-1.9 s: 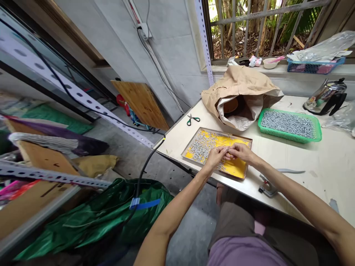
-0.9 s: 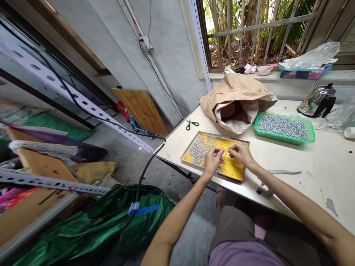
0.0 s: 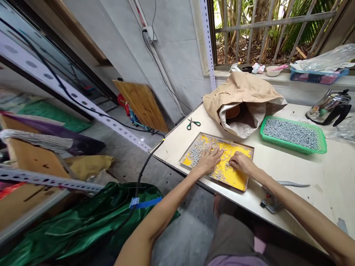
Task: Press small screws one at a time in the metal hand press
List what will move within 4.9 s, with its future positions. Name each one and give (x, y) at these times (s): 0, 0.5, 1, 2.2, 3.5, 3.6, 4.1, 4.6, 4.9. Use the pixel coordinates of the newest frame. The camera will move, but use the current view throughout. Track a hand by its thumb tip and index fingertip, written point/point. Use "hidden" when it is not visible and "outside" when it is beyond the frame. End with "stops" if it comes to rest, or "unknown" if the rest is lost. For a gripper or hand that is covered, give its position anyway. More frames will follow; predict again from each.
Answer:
left hand: (218, 159)/(223, 151) (224, 162)/(227, 157) (219, 153)/(219, 150) (211, 166)/(211, 167) (213, 163)/(215, 161) (217, 166)/(218, 162) (218, 160)/(219, 161) (216, 157)/(218, 164) (215, 161)/(216, 158)
right hand: (230, 161)/(229, 164) (225, 161)/(224, 163) (227, 161)/(225, 162) (223, 164)/(221, 164) (218, 167)/(218, 170) (218, 164)/(220, 167) (216, 164)/(218, 165) (224, 160)/(220, 160) (221, 176)/(219, 175)

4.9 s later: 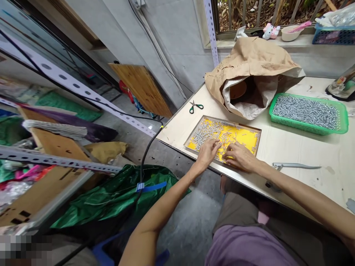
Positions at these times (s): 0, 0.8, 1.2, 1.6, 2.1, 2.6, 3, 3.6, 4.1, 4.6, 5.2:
metal hand press: (283, 176) (283, 176) (283, 176) (283, 176) (283, 176) (287, 180) (288, 180) (290, 183) (290, 183) (284, 182) (287, 182)
small silver screw: hidden hidden hidden (221, 142) (249, 154) (275, 177) (277, 182) (276, 186) (277, 187) stops
left hand: (220, 144)/(221, 141) (219, 149)/(223, 145) (221, 145)/(220, 147) (223, 140)/(221, 148) (253, 160)/(247, 161) (278, 180)/(273, 178) (281, 184)/(271, 185) (276, 187)/(273, 190) (280, 192)/(274, 193) (276, 190)/(277, 194) (277, 190)/(275, 194)
right hand: (226, 159)/(224, 158) (225, 151)/(224, 154) (222, 143)/(223, 147) (223, 142)/(220, 143) (249, 153)/(244, 155) (303, 197)/(297, 193) (314, 196)/(305, 198) (316, 198)/(307, 201) (318, 200)/(308, 204) (297, 198)/(292, 164) (300, 196)/(301, 175)

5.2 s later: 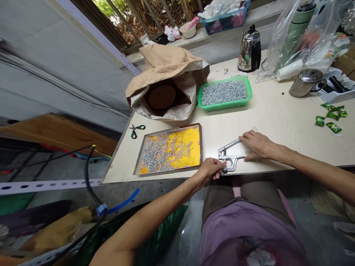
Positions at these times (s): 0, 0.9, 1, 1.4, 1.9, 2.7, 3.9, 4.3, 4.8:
metal hand press: (234, 154) (244, 153) (244, 153) (234, 154) (232, 151) (232, 151) (232, 151) (234, 155) (235, 155)
small silver screw: hidden hidden hidden hidden hidden hidden (177, 151) (223, 161) (224, 164)
left hand: (226, 165)/(222, 170) (242, 157)/(243, 156) (242, 156)/(242, 156) (256, 170)/(256, 158) unknown
right hand: (244, 159)/(240, 142) (248, 155)/(248, 155) (248, 155)/(248, 155) (247, 141)/(246, 140) (224, 165)/(228, 167) (213, 94)/(209, 95) (191, 144)/(186, 144) (242, 157)/(236, 155) (247, 159)/(245, 163)

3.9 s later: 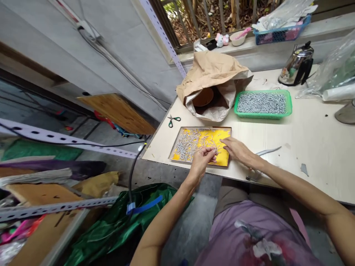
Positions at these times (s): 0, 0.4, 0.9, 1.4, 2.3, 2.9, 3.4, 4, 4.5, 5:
metal hand press: (261, 163) (263, 166) (263, 166) (262, 168) (265, 167) (275, 168) (276, 167) (263, 161) stops
small silver screw: (214, 150) (249, 169) (249, 172) (249, 173) (249, 174) hidden hidden hidden hidden hidden
left hand: (220, 149)/(216, 150) (250, 171)/(248, 172) (249, 174)/(248, 176) (250, 178)/(246, 178) (252, 177)/(246, 179) (267, 176)/(271, 162) (268, 172)/(265, 169) (285, 191)/(284, 175) (225, 146)/(226, 148) (224, 148)/(226, 151)
right hand: (224, 146)/(219, 145) (272, 171)/(265, 167) (275, 175)/(271, 177) (277, 177)/(271, 178) (269, 174)/(264, 153) (273, 178)/(272, 162) (274, 171)/(274, 170) (268, 150)/(265, 150) (245, 160)/(245, 164) (265, 121)/(261, 115)

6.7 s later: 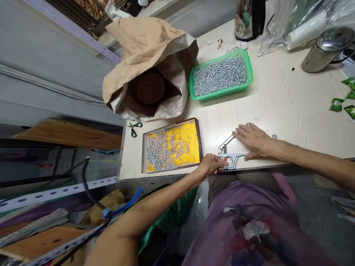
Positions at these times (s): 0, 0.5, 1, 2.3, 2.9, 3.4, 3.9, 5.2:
left hand: (233, 163)/(223, 167) (230, 160)/(223, 168) (234, 159)/(232, 150) (249, 159)/(250, 147) (230, 172)/(234, 168) (197, 136)/(199, 139) (220, 155)/(219, 157) (227, 161)/(220, 167)
right hand: (241, 157)/(231, 134) (241, 154)/(232, 139) (242, 152)/(231, 139) (249, 146)/(245, 135) (222, 161)/(225, 162) (197, 82)/(194, 78) (240, 154)/(240, 154) (244, 156)/(244, 158)

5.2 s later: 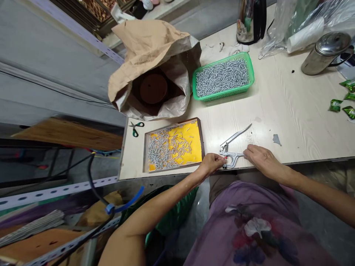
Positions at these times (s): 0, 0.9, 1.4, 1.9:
metal hand press: (236, 150) (235, 151) (245, 147) (243, 142)
left hand: (229, 160)/(222, 166) (232, 157)/(230, 151) (243, 152)/(244, 141) (242, 143)/(239, 142)
right hand: (246, 155)/(246, 157) (246, 154)/(242, 144) (250, 149)/(248, 142) (247, 138)/(246, 141)

